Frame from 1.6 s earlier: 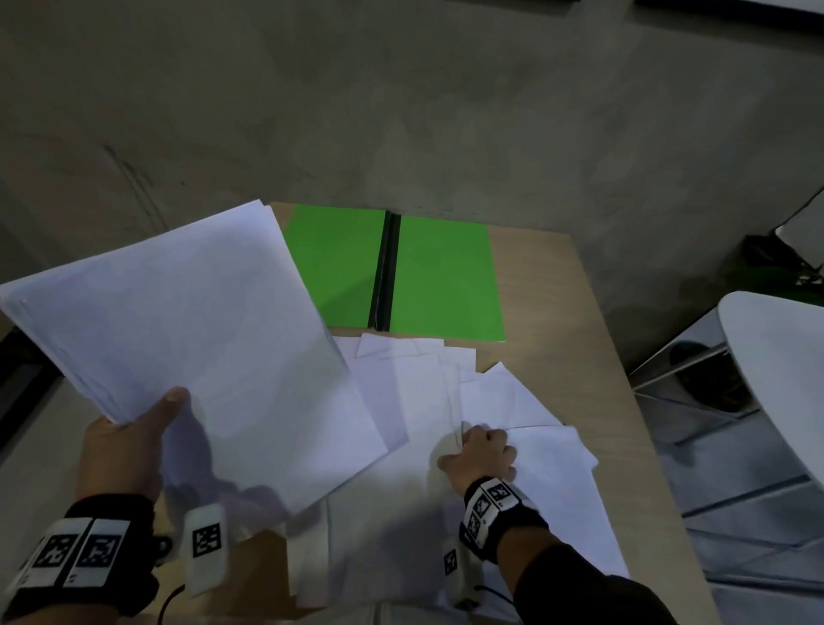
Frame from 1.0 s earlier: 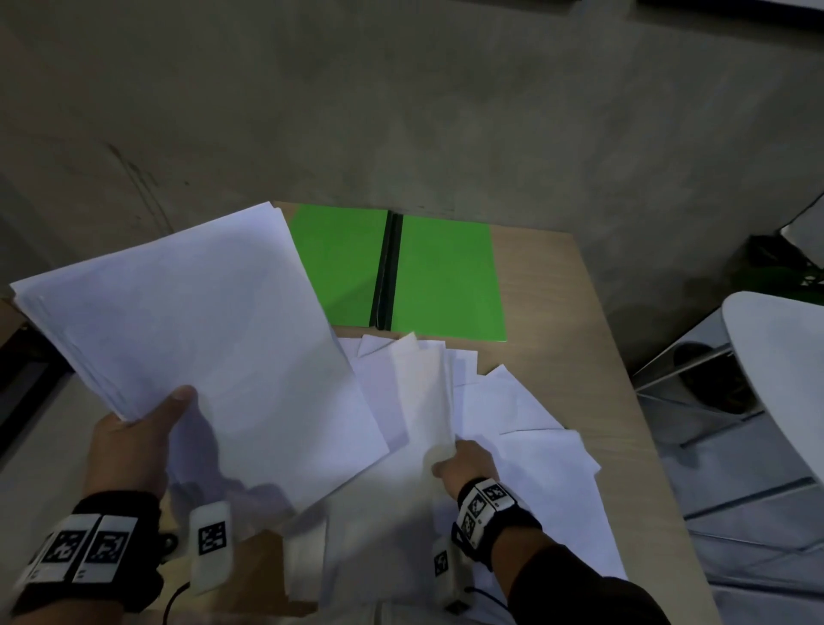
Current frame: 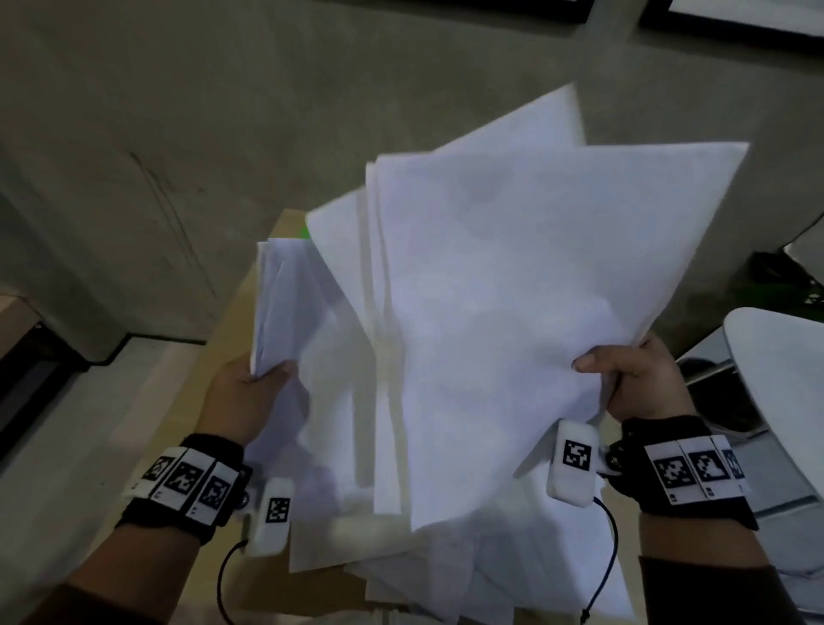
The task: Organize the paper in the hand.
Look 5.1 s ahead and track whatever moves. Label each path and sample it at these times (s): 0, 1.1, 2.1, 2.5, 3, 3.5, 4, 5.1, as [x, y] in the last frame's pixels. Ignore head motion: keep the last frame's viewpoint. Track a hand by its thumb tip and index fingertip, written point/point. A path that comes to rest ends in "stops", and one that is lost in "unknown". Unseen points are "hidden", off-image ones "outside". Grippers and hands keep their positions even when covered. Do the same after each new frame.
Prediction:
stack of white paper: [322, 367] [421, 361] [420, 393] [419, 403] [417, 397] [420, 382] [585, 420] [581, 413]
loose white sheets: hidden hidden hidden hidden hidden hidden [399, 439] [406, 419]
left hand: [291, 363]/[283, 373] [373, 378]/[366, 362] [333, 309]/[337, 303] [323, 303]/[318, 298] [373, 372]/[371, 345] [384, 389]/[374, 380] [377, 425]/[366, 401] [371, 419]/[354, 418]
right hand: [578, 365]/[575, 350] [458, 401]/[471, 371] [529, 309]/[539, 346] [505, 353]/[518, 338] [471, 384]/[479, 367] [453, 414]/[466, 402] [586, 453]/[597, 450] [595, 457]/[588, 445]

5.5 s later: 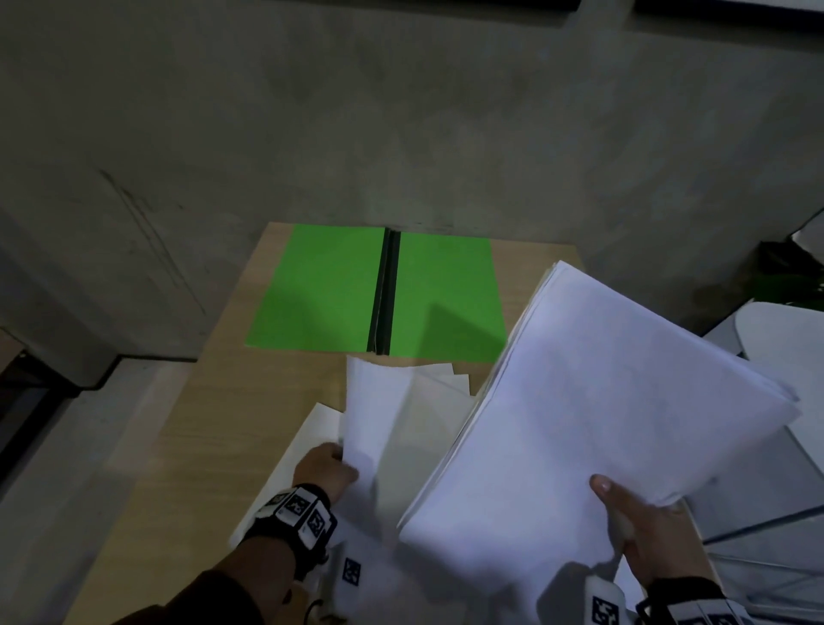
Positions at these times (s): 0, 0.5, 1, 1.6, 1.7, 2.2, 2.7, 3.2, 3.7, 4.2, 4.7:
stack of white paper: [592, 438] [574, 442] [442, 433] [433, 388] [435, 396] [421, 431] [409, 419] [215, 486] [172, 489] [203, 465] [214, 452]
loose white sheets: [393, 457] [330, 383] hidden hidden hidden hidden hidden hidden hidden hidden hidden
loose white sheets: hidden hidden hidden hidden hidden hidden hidden [445, 526] [408, 490] [467, 518] [475, 451]
left hand: [351, 471]/[343, 457] [256, 390]/[261, 378] [354, 420]/[350, 421] [355, 418]/[349, 392] [363, 432]/[343, 379] [357, 429]/[323, 374] [354, 455]/[341, 415] [171, 508]/[169, 515] [115, 519]/[109, 532] [150, 496]/[153, 484] [154, 487]/[152, 475]
right hand: [588, 484]/[598, 460] [593, 479]/[610, 474] [512, 440]/[498, 437] [490, 421]/[496, 388] [480, 435]/[494, 397] [474, 448]/[494, 415] [452, 441]/[459, 433] [420, 466]/[429, 440] [435, 427]/[425, 417] [496, 488]/[496, 474] [525, 439]/[526, 434]

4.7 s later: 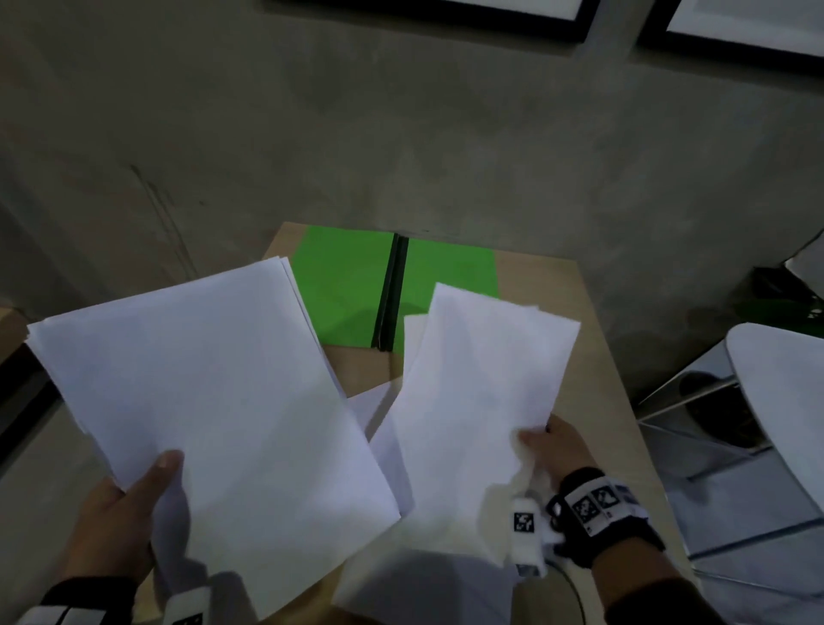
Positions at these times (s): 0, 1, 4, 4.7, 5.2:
stack of white paper: [225, 425] [270, 438] [162, 407] [223, 421] [381, 401]
loose white sheets: [470, 445] [508, 395] hidden hidden hidden
loose white sheets: hidden hidden [447, 506] [465, 442] [533, 346]
left hand: [170, 451]/[167, 442] [227, 439]/[225, 447] [116, 441]/[107, 445] [178, 439]/[161, 437] [313, 431]/[312, 386]
right hand: [518, 435]/[519, 431] [564, 389]/[561, 402] [489, 453]/[478, 417] [510, 415]/[512, 406] [473, 435]/[469, 411]

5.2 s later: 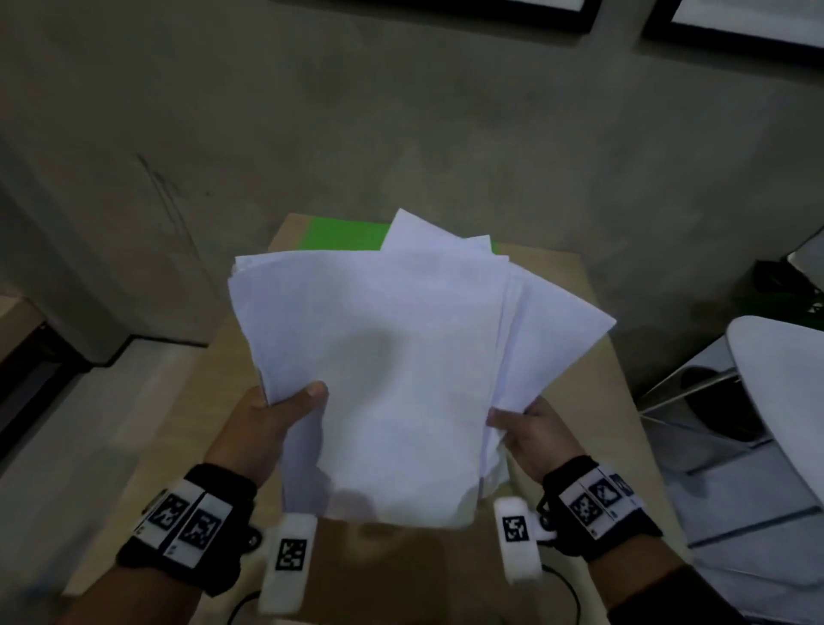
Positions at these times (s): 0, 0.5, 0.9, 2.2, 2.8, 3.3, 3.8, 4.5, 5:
stack of white paper: [386, 380] [422, 389] [431, 407] [423, 411] [444, 387] [444, 419] [442, 416] [418, 373] [443, 375]
left hand: [322, 403]/[319, 365] [355, 387]/[314, 315] [386, 430]/[357, 356] [395, 392]/[396, 358] [346, 383]/[345, 362] [363, 412]/[341, 386] [352, 410]/[336, 384] [372, 318]/[327, 264] [402, 354]/[372, 313]
right hand: [475, 415]/[471, 392] [475, 426]/[482, 395] [472, 458]/[492, 405] [433, 377]/[431, 337] [584, 388]/[585, 373] [533, 440]/[548, 413] [529, 431]/[571, 397] [493, 377]/[484, 385] [498, 397]/[511, 375]

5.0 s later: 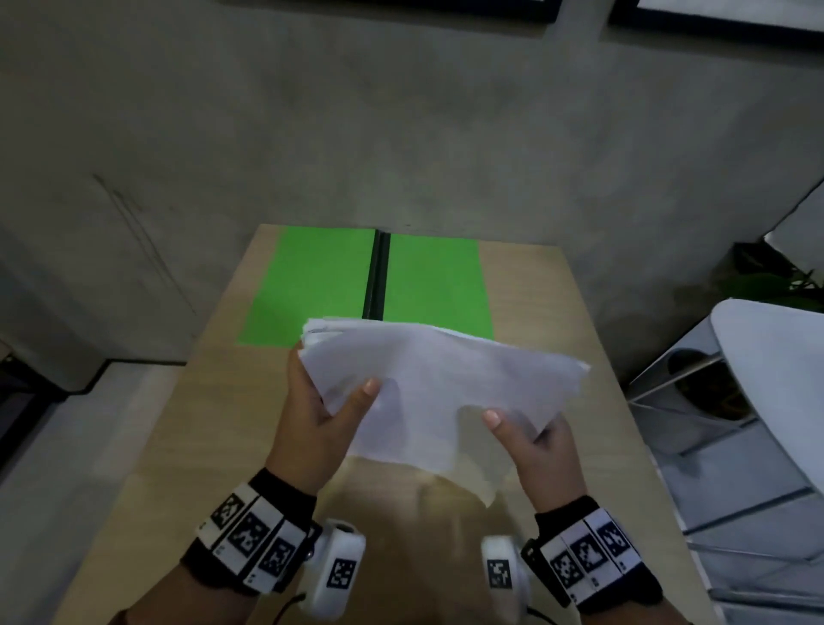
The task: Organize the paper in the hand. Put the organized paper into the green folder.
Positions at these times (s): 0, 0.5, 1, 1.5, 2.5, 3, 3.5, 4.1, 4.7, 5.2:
stack of white paper: [425, 399] [423, 406] [428, 411] [441, 420] [451, 440] hidden hidden [492, 450] [457, 457] [459, 456]
green folder with black spine: [375, 283] [375, 283] [375, 283] [375, 283] [375, 283] hidden hidden [378, 463] [381, 464] [372, 451]
left hand: [378, 383]/[345, 338] [343, 315]/[324, 286] [387, 401]/[350, 318] [398, 420]/[389, 379] [398, 385]/[405, 418] unknown
right hand: [485, 417]/[497, 392] [478, 419]/[490, 398] [476, 413]/[488, 408] [482, 427]/[496, 407] [490, 461]/[484, 450] unknown

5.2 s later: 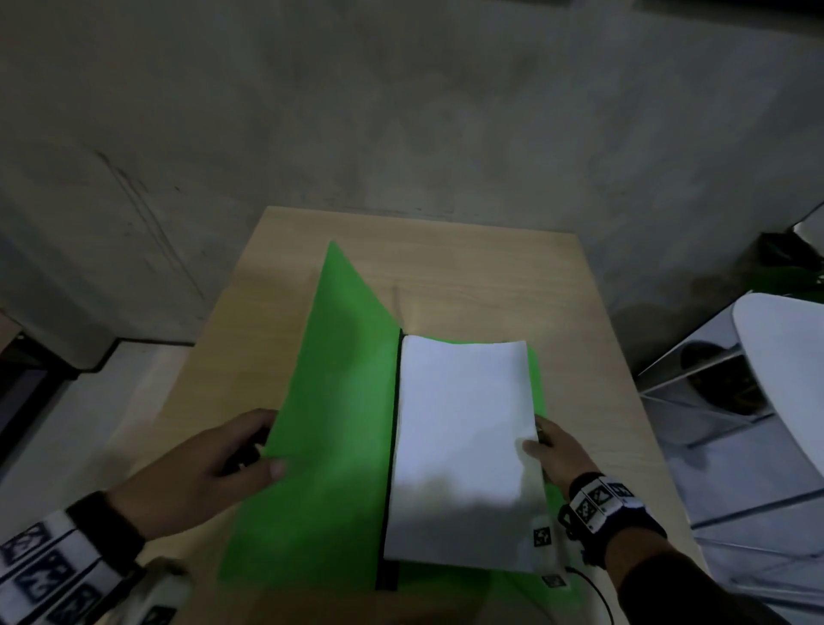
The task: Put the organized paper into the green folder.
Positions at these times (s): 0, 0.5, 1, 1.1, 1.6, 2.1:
green folder with black spine: [380, 451] [480, 459] [469, 465] [464, 464] [424, 345] [419, 291]
left hand: [289, 466]/[308, 422] [424, 482]/[408, 455] [401, 512]/[383, 508] [397, 509]/[380, 495] [354, 374]/[342, 377] [366, 313]/[356, 313]
right hand: [527, 446]/[522, 419] [583, 432]/[551, 452] [534, 518]/[550, 499] [528, 514]/[534, 516] [493, 374]/[490, 378] [479, 306]/[481, 316]

